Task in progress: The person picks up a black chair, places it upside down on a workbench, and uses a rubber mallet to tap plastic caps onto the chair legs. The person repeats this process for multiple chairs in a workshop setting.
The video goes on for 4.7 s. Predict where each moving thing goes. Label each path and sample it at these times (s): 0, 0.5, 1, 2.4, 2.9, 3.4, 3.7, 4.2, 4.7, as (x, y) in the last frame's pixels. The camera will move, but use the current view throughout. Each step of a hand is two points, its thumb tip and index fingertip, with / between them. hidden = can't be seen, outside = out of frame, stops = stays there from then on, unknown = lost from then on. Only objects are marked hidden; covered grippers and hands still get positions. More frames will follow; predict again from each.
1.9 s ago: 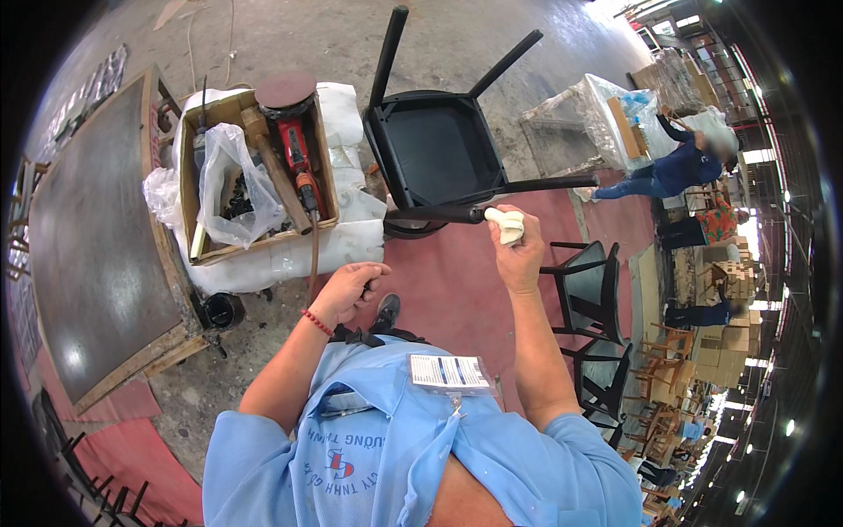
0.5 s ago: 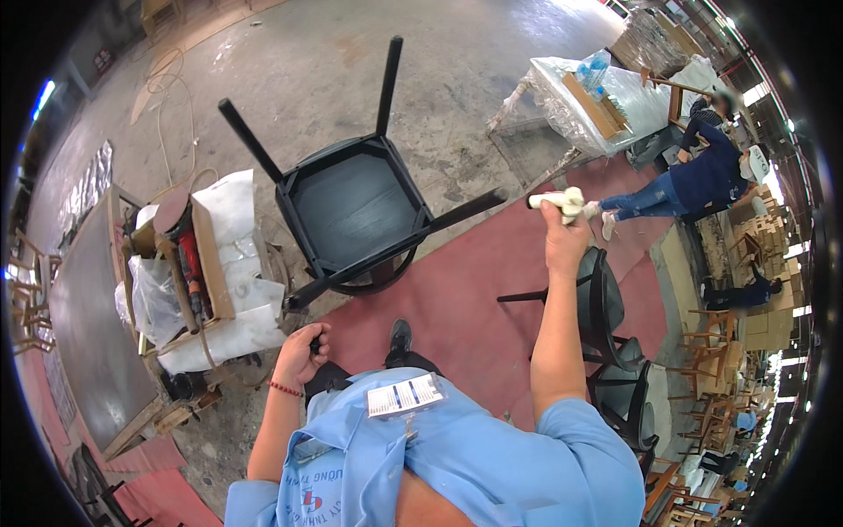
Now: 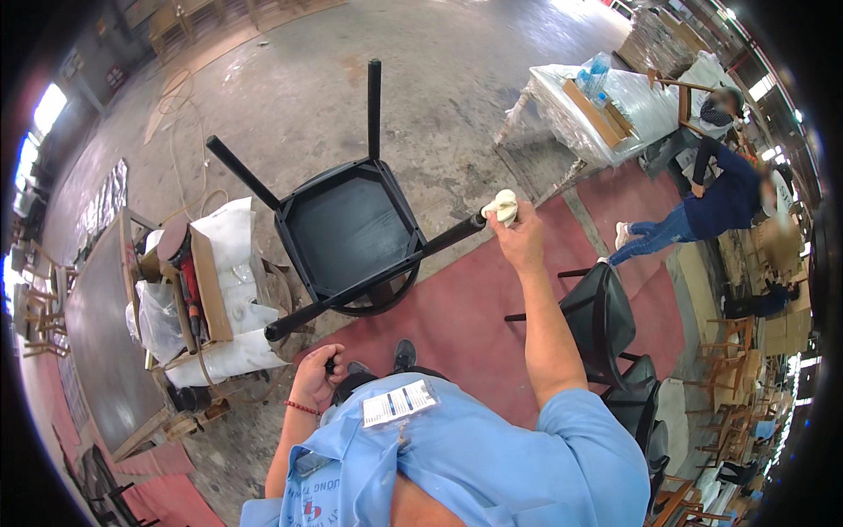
white glue applicator: (502, 207) (498, 214) (507, 223) (383, 38) (378, 45) (378, 33) (271, 66) (201, 128) (207, 123)
handful of black plastic leg caps: (329, 366) (327, 370) (316, 378) (306, 388) (310, 386) (313, 391) (314, 393) (326, 412) (329, 415)
left hand: (331, 347)/(340, 350) (328, 351)/(337, 354) (317, 359)/(325, 362) (299, 369)/(304, 368) (302, 368)/(309, 368) (304, 374)/(311, 373) (302, 382)/(310, 377) (310, 402)/(314, 397) (314, 405)/(318, 404)
right hand: (489, 214)/(499, 204) (490, 221)/(500, 209) (496, 225)/(505, 215) (377, 50)/(383, 46) (376, 57)/(381, 49) (373, 45)/(379, 36) (270, 79)/(272, 70) (205, 137)/(207, 128) (210, 136)/(208, 125)

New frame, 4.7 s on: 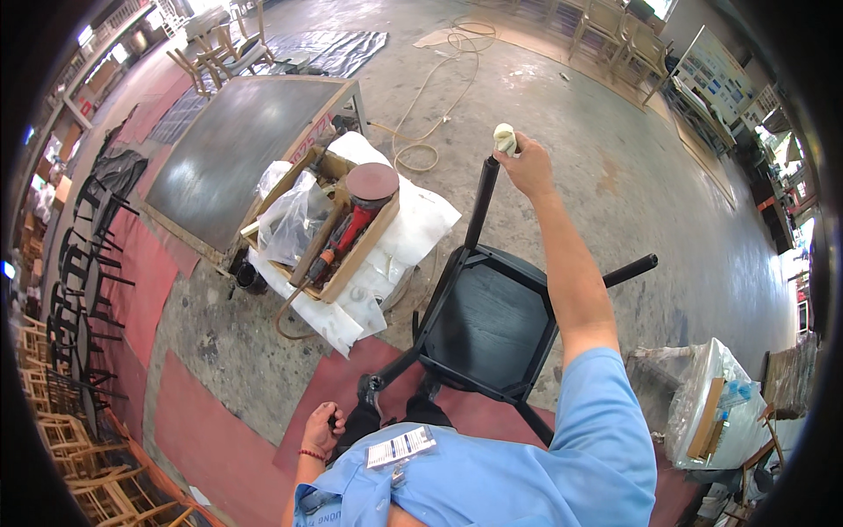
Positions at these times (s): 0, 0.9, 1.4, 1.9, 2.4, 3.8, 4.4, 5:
white glue applicator: (504, 140) (503, 151) (326, 206) (234, 272) (255, 291) (242, 281) stops
wooden mallet: (324, 231) (324, 231) (324, 231) (324, 231) (324, 231) (324, 231) (332, 264) (550, 506)
handful of black plastic leg caps: (332, 422) (280, 336) (266, 309) (233, 328) (220, 360) (251, 306) (294, 332) (464, 507)
left hand: (331, 404)/(333, 407) (289, 326)/(291, 330) (276, 297)/(275, 309) (237, 312)/(239, 320) (222, 344)/(224, 351) (260, 293)/(267, 297) (288, 326)/(298, 328) (469, 521)/(482, 512)
right hand: (495, 153)/(502, 139) (486, 160)/(497, 154) (326, 232)/(338, 217) (234, 276)/(236, 269) (258, 297)/(256, 288) (316, 269)/(334, 263) (283, 349)/(299, 339) (484, 523)/(491, 518)

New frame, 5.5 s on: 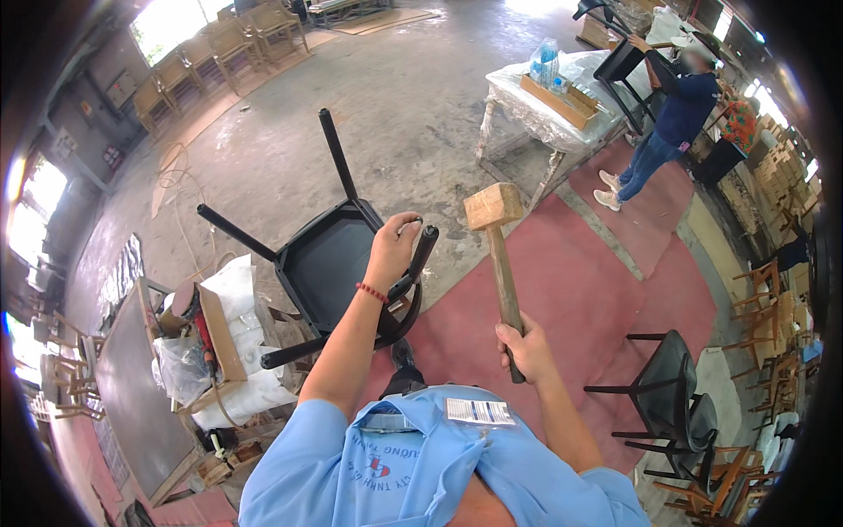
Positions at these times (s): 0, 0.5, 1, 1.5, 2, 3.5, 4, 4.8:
wooden mallet: (501, 261) (512, 260) (481, 257) (473, 252) (532, 200) (360, 107) (374, 96) (354, 89)
left hand: (415, 224)/(417, 218) (428, 227)/(439, 224) (431, 231)/(438, 227) (435, 231)/(442, 227) (445, 259)/(449, 263) (381, 161)/(401, 152) (386, 156)/(409, 159) (319, 119)/(322, 119)
right hand: (497, 325)/(500, 330) (508, 334)/(507, 311) (504, 320)/(511, 292) (510, 315)/(517, 281) (531, 299)/(527, 266) (405, 160)/(405, 143) (415, 146)/(416, 130) (387, 132)/(388, 124)

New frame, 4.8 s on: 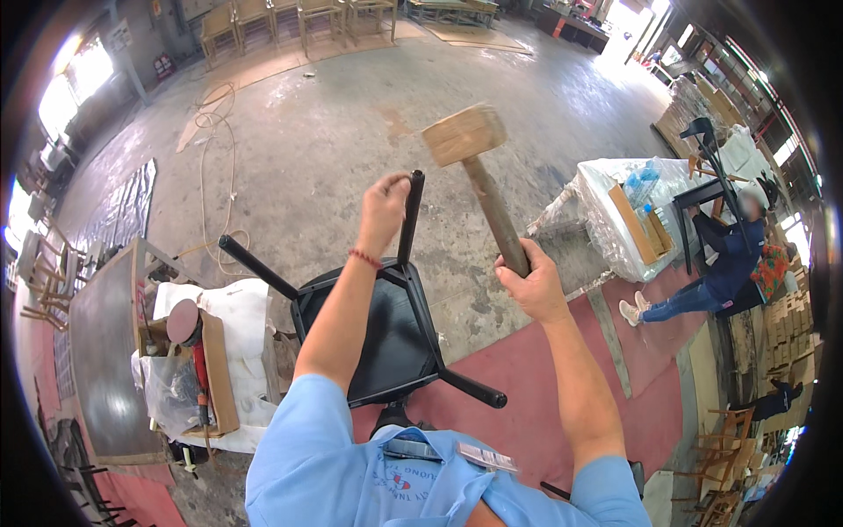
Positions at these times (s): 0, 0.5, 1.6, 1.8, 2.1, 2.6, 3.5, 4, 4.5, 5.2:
wooden mallet: (483, 188) (484, 188) (456, 179) (551, 73) (507, 211) (548, 324) (558, 416) (553, 426) (555, 456) (510, 453)
left hand: (411, 185)/(414, 182) (413, 168)/(421, 167) (416, 171)/(421, 168) (404, 177)/(408, 172) (409, 178)/(408, 176) (429, 184)/(425, 175) (495, 395)/(494, 391) (502, 404)/(494, 405) (540, 403)/(557, 422) (242, 479)/(253, 468)
right hand: (500, 268)/(503, 253) (493, 259)/(497, 250) (490, 212)/(500, 190) (546, 166)/(538, 143) (530, 245)/(530, 235) (555, 355)/(551, 345) (557, 441)/(554, 436) (551, 453)/(546, 447) (548, 482)/(540, 476) (517, 468)/(510, 473)

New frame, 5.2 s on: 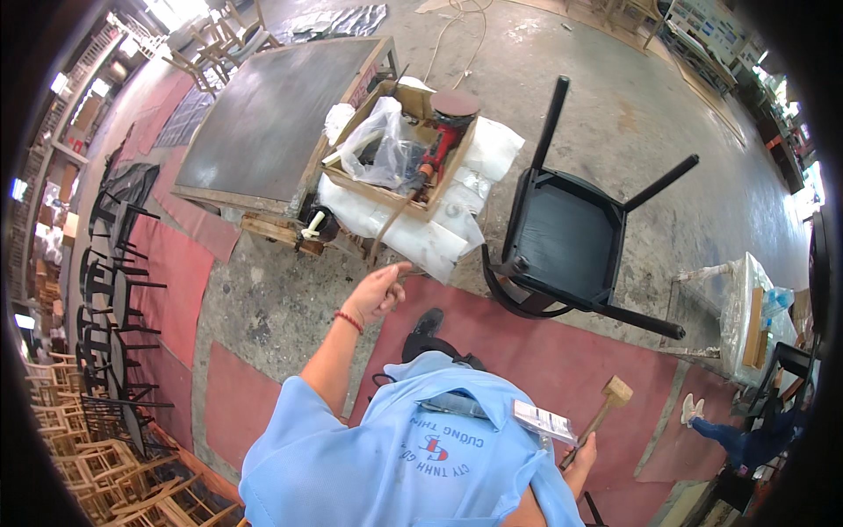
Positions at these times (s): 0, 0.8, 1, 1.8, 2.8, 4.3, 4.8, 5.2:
wooden mallet: (599, 415) (572, 412) (575, 415) (575, 421) (554, 416) (599, 142) (585, 140) (578, 133)
handful of black plastic leg caps: hidden hidden hidden hidden (427, 268) (548, 220) (546, 203) (544, 207)
left hand: (399, 266)/(413, 265) (443, 251)/(448, 231) (442, 248)/(449, 238) (440, 233)/(437, 249) (422, 238)/(442, 256) (561, 203)/(571, 216) (561, 193)/(572, 213) (568, 196)/(562, 209)
right hand: (595, 432)/(584, 434) (569, 429)/(559, 435) (572, 435)/(564, 439) (568, 442)/(560, 442) (549, 437)/(541, 436) (575, 202)/(587, 204) (565, 204)/(571, 200) (574, 204)/(588, 195)

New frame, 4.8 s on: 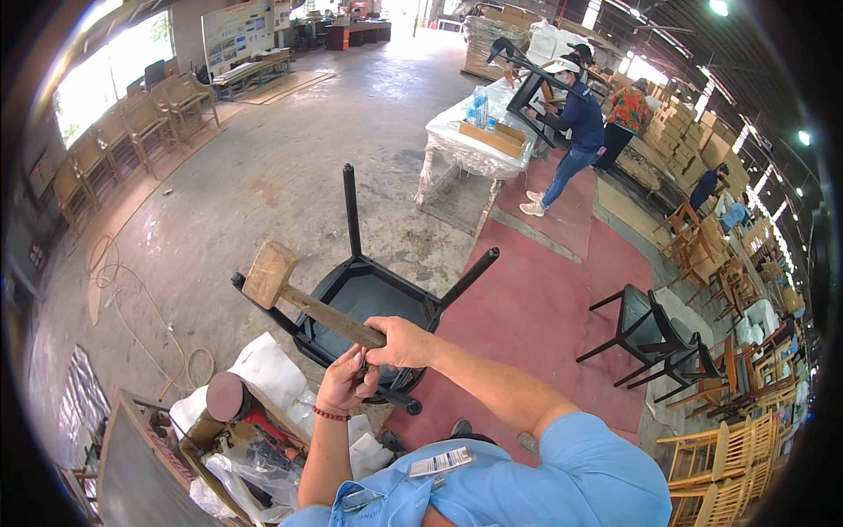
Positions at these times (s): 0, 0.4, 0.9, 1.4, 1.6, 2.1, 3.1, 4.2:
wooden mallet: (312, 307) (302, 309) (274, 335) (287, 305) (299, 264) (287, 274) (262, 271) (404, 287)
handful of black plastic leg caps: (361, 370) (361, 369) (343, 372) hidden hidden hidden hidden hidden
left hand: (356, 353)/(374, 346) (356, 342)/(366, 353) (340, 345)/(348, 352) (296, 327)/(302, 332) (223, 291)/(224, 287) (234, 273)/(241, 267) (239, 274)/(245, 268) (249, 325)/(257, 326)
right hand: (370, 357)/(363, 345) (370, 346)/(363, 326) (350, 349)/(340, 328) (342, 336)/(336, 314) (340, 315)/(338, 301) (331, 319)/(327, 304) (301, 289)/(303, 266) (436, 322)/(428, 320)

